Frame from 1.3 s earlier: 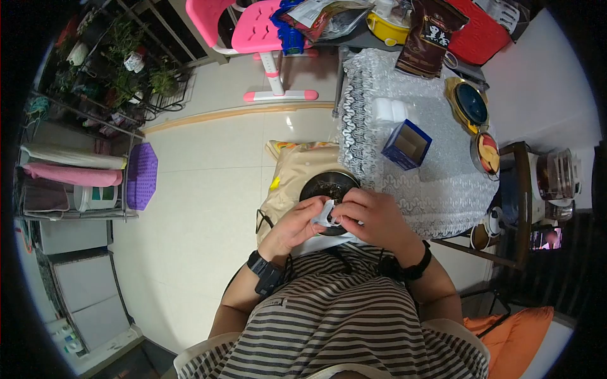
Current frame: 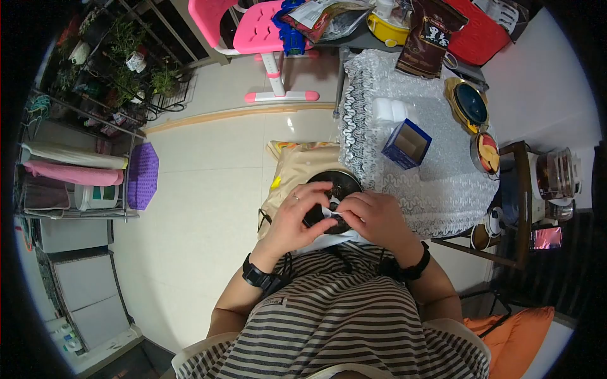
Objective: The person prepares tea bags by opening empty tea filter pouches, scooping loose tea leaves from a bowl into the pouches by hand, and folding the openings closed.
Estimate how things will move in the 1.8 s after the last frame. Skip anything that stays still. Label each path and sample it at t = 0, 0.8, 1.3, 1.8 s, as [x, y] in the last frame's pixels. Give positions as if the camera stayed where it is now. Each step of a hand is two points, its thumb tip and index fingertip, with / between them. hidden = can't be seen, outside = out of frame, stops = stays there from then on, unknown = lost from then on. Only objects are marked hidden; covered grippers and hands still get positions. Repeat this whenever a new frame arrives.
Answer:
left hand: [333, 219]/[330, 201] [338, 216]/[341, 190] [340, 216]/[340, 193] [331, 216]/[336, 197]
right hand: [344, 214]/[345, 210] [341, 217]/[339, 207] [344, 211]/[344, 205] [335, 222]/[333, 214]

